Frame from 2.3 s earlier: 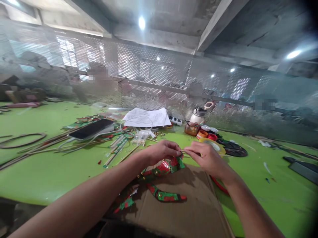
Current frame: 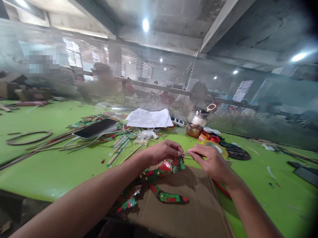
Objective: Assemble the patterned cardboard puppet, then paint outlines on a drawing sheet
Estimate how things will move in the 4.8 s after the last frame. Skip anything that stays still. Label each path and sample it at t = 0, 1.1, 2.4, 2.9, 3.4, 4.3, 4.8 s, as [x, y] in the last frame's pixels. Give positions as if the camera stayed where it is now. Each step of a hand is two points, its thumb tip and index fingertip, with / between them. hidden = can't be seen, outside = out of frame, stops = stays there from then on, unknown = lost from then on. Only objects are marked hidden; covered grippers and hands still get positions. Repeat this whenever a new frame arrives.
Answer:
red and green patterned cardboard puppet: [158, 174] [153, 154] [154, 171] [157, 173] [156, 173] [156, 175] [157, 176]
left hand: [184, 156]/[184, 158] [179, 146]/[181, 149] [179, 144]/[177, 145] [177, 141]/[176, 142] [178, 142]/[175, 144] [178, 140]/[176, 141] [177, 143]/[175, 144]
right hand: [190, 154]/[187, 158] [185, 152]/[183, 154] [178, 142]/[179, 146] [177, 140]/[177, 143] [178, 141]/[178, 145] [178, 138]/[178, 142] [177, 142]/[178, 145]

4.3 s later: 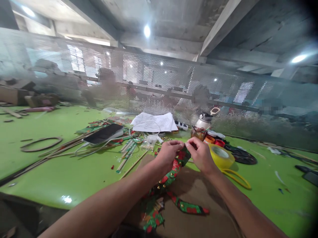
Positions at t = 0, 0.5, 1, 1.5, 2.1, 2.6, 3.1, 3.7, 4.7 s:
left hand: [187, 145]/[184, 146] [186, 148]/[184, 149] [188, 151]/[183, 152] [186, 152]/[184, 152] [185, 153]/[183, 153] [186, 149]/[185, 151] [187, 147]/[186, 149] stops
right hand: [186, 143]/[187, 147] [186, 147]/[186, 150] [186, 149]/[186, 153] [186, 150]/[186, 153] [186, 150]/[186, 154] [187, 148]/[187, 151] [187, 145]/[187, 148] [188, 147]/[187, 148] [190, 146]/[190, 148]

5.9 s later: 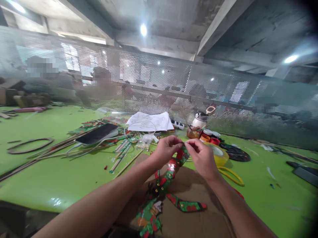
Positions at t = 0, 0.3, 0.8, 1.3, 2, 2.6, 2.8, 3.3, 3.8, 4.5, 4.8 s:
thin bamboo stick: hidden hidden hidden hidden hidden hidden hidden [189, 182] [181, 181] [186, 184] [189, 184]
left hand: [184, 145]/[182, 146] [185, 145]/[182, 146] [187, 146]/[185, 147] [186, 147]/[184, 149] [180, 138]/[179, 139] [176, 137]/[174, 137] [175, 138]/[174, 138] [178, 139]/[178, 141] [180, 140]/[179, 142] [184, 142]/[184, 143] [185, 143]/[187, 143]
right hand: [186, 144]/[185, 146] [186, 145]/[184, 144] [188, 146]/[185, 145] [188, 146]/[184, 147] [183, 142]/[181, 137] [184, 146]/[183, 142] [189, 146]/[186, 146] [180, 155]/[181, 158] [187, 145]/[186, 149] [188, 141]/[186, 144] [190, 143]/[188, 145]

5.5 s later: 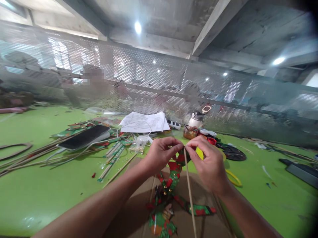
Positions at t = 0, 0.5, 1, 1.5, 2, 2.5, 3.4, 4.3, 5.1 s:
red and green patterned cardboard puppet: [168, 190] [168, 191] [168, 192] [169, 191] [169, 194] [169, 195] [170, 205] [170, 207] [172, 209]
left hand: [184, 147]/[185, 151] [184, 149]/[186, 153] [183, 150]/[186, 155] [188, 149]/[187, 153] [190, 151]/[189, 157] [189, 151]/[188, 157] [188, 161]/[196, 160] [186, 162]/[194, 160] [187, 162]/[193, 163]
right hand: [190, 147]/[188, 151] [191, 151]/[187, 154] [190, 151]/[188, 154] [193, 151]/[191, 154] [193, 152]/[190, 151] [193, 154]/[189, 151] [198, 162]/[194, 157] stops

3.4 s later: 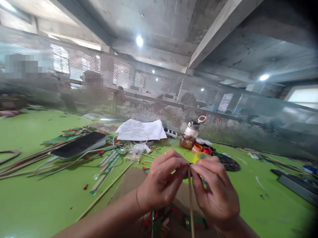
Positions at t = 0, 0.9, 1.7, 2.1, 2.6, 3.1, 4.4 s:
left hand: [186, 172]/[194, 171] [185, 173]/[192, 171] [185, 173]/[191, 174] [185, 171]/[192, 171] [185, 171]/[191, 172] [187, 168]/[189, 170] [193, 176]/[199, 179]

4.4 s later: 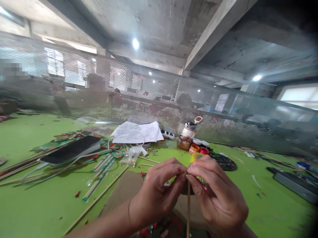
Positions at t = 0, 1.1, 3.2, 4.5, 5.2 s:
red and green patterned cardboard puppet: [164, 229] [163, 216] hidden [148, 173] hidden
thin bamboo stick: [188, 209] [182, 201] hidden hidden hidden
left hand: [186, 179]/[193, 182] [179, 165]/[182, 172] unknown
right hand: [194, 177]/[188, 174] [192, 170]/[188, 166] [159, 210]/[153, 195] [177, 189]/[177, 188] [126, 168]/[127, 173]

